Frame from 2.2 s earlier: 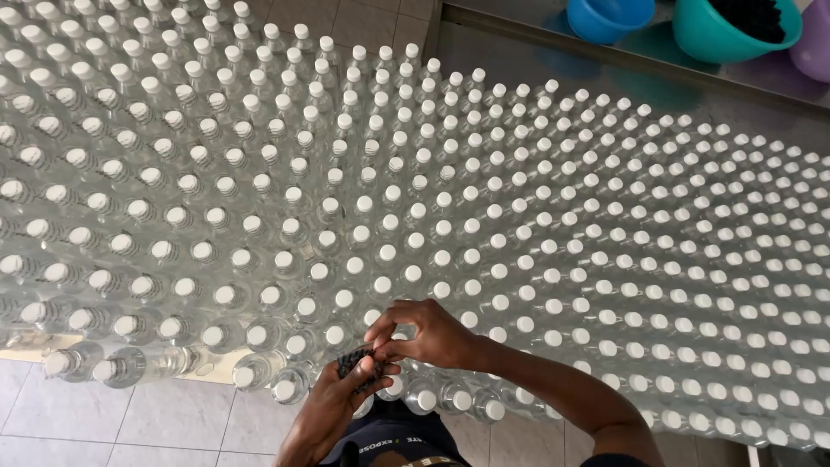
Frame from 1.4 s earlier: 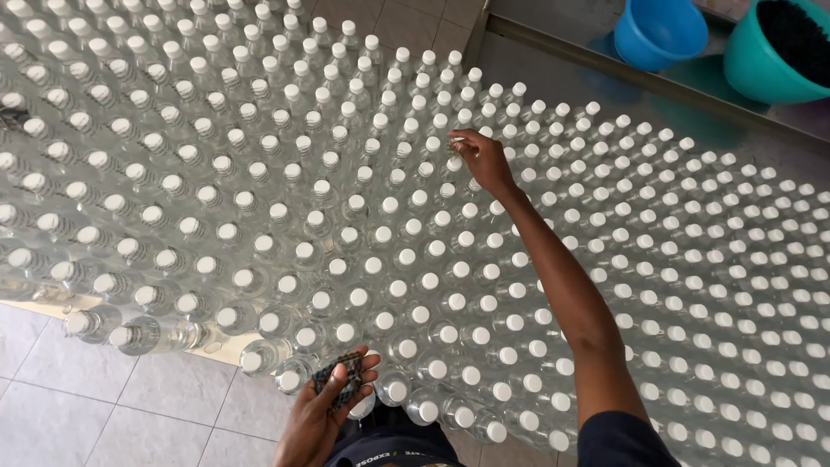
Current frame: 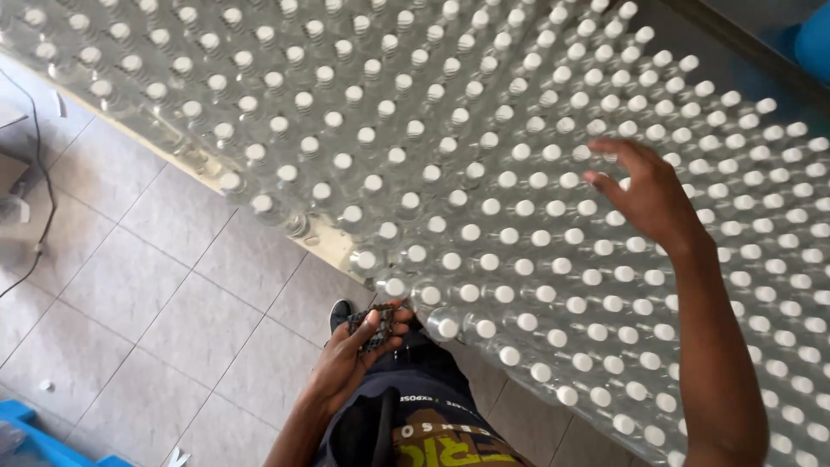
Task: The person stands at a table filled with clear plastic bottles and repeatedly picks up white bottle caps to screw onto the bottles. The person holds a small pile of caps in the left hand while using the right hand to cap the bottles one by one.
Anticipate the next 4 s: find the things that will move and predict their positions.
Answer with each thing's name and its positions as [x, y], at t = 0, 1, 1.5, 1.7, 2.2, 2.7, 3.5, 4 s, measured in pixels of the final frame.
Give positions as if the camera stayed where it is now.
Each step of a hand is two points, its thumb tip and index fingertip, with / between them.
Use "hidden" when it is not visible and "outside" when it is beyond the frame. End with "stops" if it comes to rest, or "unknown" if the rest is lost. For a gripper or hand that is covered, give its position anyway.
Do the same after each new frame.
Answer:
stack of black-printed plastic cap seals: [372, 328] [196, 331] [306, 347] [355, 360] [463, 409] [478, 420] [435, 327] [443, 301]
clear printed cap seal: hidden hidden hidden hidden hidden [505, 423] [469, 327] [619, 173]
left hand: [377, 314]/[400, 306] [193, 318]/[238, 309] [307, 333]/[345, 329] [359, 347]/[392, 343] [469, 395]/[496, 392] [501, 432]/[516, 428] [446, 339]/[463, 342] [452, 302]/[469, 293]
right hand: [589, 178]/[590, 149] [290, 319]/[297, 288] unknown

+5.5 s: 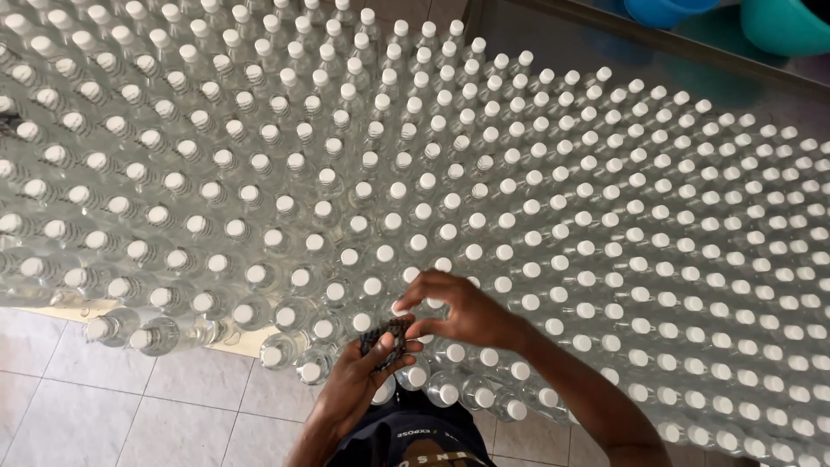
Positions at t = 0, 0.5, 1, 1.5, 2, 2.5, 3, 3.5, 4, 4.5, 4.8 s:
stack of black-printed plastic cap seals: [383, 344] [371, 356] [333, 364] [331, 363] [344, 357] [368, 364] [346, 365] [346, 361] [340, 364] [351, 357] [362, 363]
clear printed cap seal: hidden [392, 316] [421, 169] [427, 180] [426, 181] [426, 181] [426, 181] [426, 181] [426, 181] hidden hidden
clear printed cap seal: hidden hidden hidden hidden hidden [379, 337] [447, 189] [453, 196] [454, 202] [416, 217] [416, 217]
left hand: [391, 337]/[411, 324] [380, 345]/[402, 338] [337, 355]/[358, 335] [335, 354]/[357, 333] [349, 346]/[374, 329] [374, 354]/[398, 346] [353, 356]/[374, 336] [351, 349]/[373, 331] [345, 352]/[365, 332] [354, 345]/[379, 327] [372, 351]/[395, 346]
right hand: [409, 333]/[399, 308] [397, 314]/[389, 301] [422, 169]/[414, 163] [426, 190]/[431, 174] [393, 270]/[387, 253] [388, 334]/[378, 313] [447, 187]/[441, 180] [456, 190]/[457, 191] [456, 206]/[459, 206] [421, 270]/[422, 254] [376, 347]/[372, 334]

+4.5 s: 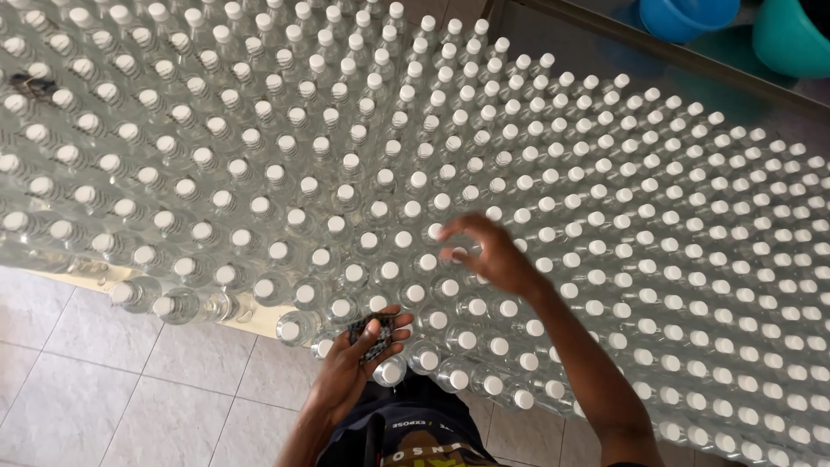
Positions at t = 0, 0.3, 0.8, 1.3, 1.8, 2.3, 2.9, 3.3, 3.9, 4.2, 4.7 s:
stack of black-printed plastic cap seals: [371, 336] [382, 342] [353, 350] [329, 361] [325, 357] [321, 355] [319, 353] [333, 348] [369, 354] [361, 345] [337, 350]
clear printed cap seal: hidden [396, 322] [405, 213] [418, 179] [418, 180] [419, 180] [418, 180] [416, 181] hidden hidden hidden
clear printed cap seal: hidden hidden hidden hidden hidden hidden hidden hidden [354, 351] [377, 295] [431, 197]
left hand: [376, 323]/[398, 310] [392, 330]/[414, 328] [356, 336]/[380, 322] [325, 345]/[353, 331] [321, 341]/[346, 325] [317, 339]/[342, 324] [316, 338]/[342, 324] [327, 332]/[356, 319] [377, 344]/[400, 342] [369, 336]/[392, 322] [339, 336]/[363, 322]
right hand: [443, 256]/[444, 241] [397, 327]/[393, 314] [406, 221]/[399, 209] [419, 180]/[418, 173] [418, 185]/[424, 182] [422, 190]/[425, 185] [417, 195]/[410, 161] [419, 205]/[414, 181] [386, 341]/[382, 322] [403, 288]/[398, 276] [441, 195]/[437, 187]

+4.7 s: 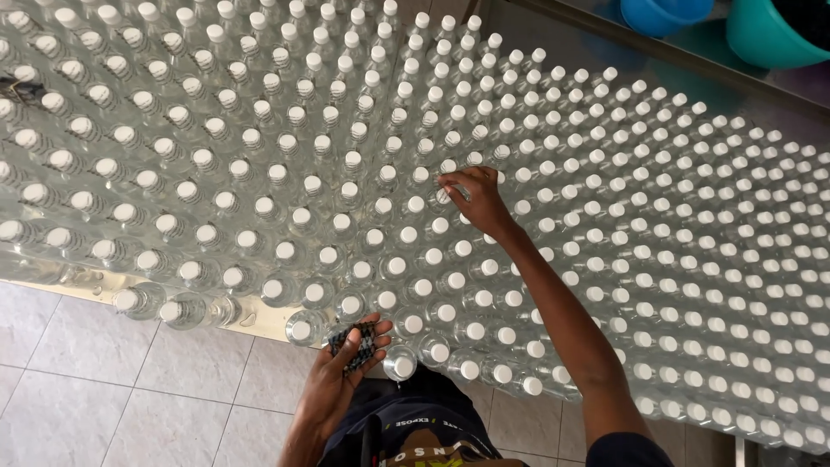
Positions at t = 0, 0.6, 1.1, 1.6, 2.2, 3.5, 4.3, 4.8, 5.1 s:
stack of black-printed plastic cap seals: [353, 346] [357, 343] [383, 334] [392, 343] [375, 342] [398, 344] [405, 335] [400, 332] [396, 331]
clear printed cap seal: [444, 191] [450, 197] [478, 195] [478, 195] hidden hidden hidden hidden hidden
clear printed cap seal: hidden hidden hidden [413, 317] [470, 206] hidden hidden hidden hidden
clear printed cap seal: hidden hidden hidden hidden hidden [415, 324] [498, 202] [503, 190] [502, 201]
left hand: [356, 332]/[377, 317] [361, 328]/[381, 315] [385, 321]/[407, 313] [403, 333]/[424, 325] [381, 328]/[400, 315] [408, 332]/[427, 333] [412, 322]/[429, 313] [405, 319]/[422, 310] [402, 317]/[418, 308]
right hand: [445, 190]/[440, 183] [445, 205]/[448, 200] [404, 322]/[399, 300] [417, 317]/[410, 301] [470, 206]/[467, 198] [416, 330]/[413, 313] [498, 206]/[491, 195] [504, 191]/[499, 182] [508, 196]/[501, 184]

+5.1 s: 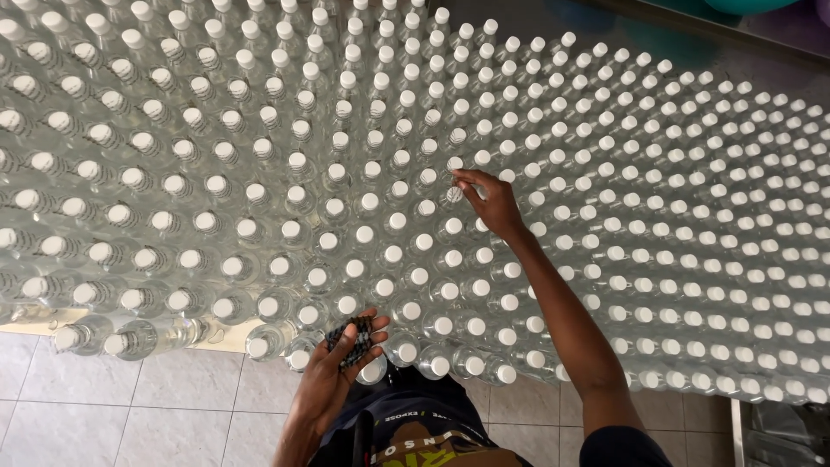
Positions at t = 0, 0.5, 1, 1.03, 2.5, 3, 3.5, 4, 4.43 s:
stack of black-printed plastic cap seals: [349, 341] [348, 340] [352, 339] [354, 339] [306, 371] [308, 365] [327, 357] [366, 349] [372, 344]
clear printed cap seal: hidden hidden hidden hidden hidden hidden hidden [389, 324] [486, 186]
left hand: [352, 327]/[374, 313] [350, 325]/[372, 312] [352, 324]/[377, 313] [353, 324]/[378, 313] [305, 358]/[332, 336] [307, 353]/[335, 331] [329, 345]/[355, 331] [372, 340]/[397, 337] [378, 330]/[398, 318]
right hand: [460, 184]/[453, 172] [452, 203]/[454, 182] [450, 205]/[449, 178] [451, 207]/[450, 177] [367, 200]/[359, 194] [372, 211]/[372, 204] [346, 333]/[344, 316] [394, 327]/[385, 314] [488, 183]/[483, 170]

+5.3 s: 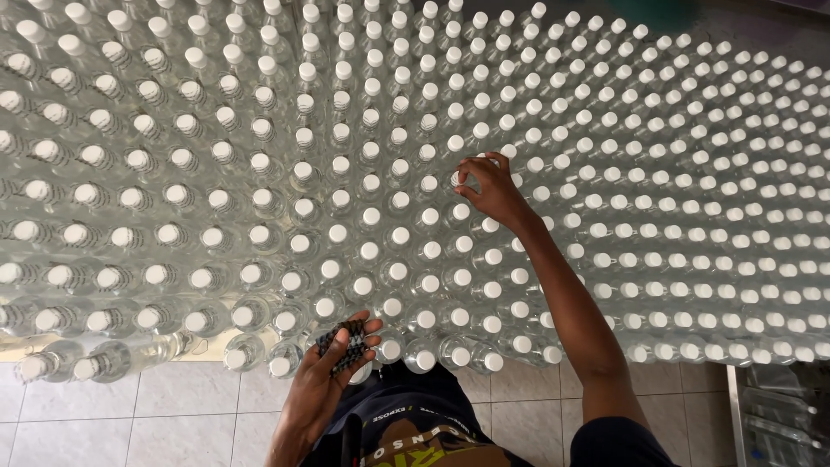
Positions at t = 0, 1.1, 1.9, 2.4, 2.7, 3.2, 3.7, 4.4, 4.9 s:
stack of black-printed plastic cap seals: [341, 345] [366, 380] [413, 388] [446, 398] [456, 395] [416, 413] [377, 420] [361, 435] [386, 388]
clear printed cap seal: hidden [404, 344] [491, 164] [491, 165] [489, 167] [484, 163] hidden hidden hidden
clear printed cap seal: hidden hidden hidden hidden hidden hidden hidden [379, 421] [414, 377]
left hand: [344, 331]/[367, 316] [378, 379]/[402, 366] [415, 377]/[423, 351] [448, 387]/[453, 357] [456, 385]/[461, 355] [415, 404]/[425, 370] [378, 413]/[395, 381] [375, 435]/[394, 414] [397, 389]/[413, 365]
right hand: [455, 191]/[461, 180] [414, 345]/[409, 332] [494, 159]/[487, 149] [487, 175]/[485, 149] [489, 174]/[477, 153] [482, 172]/[476, 156] [447, 281]/[434, 253] [380, 434]/[372, 419] [414, 381]/[406, 366]

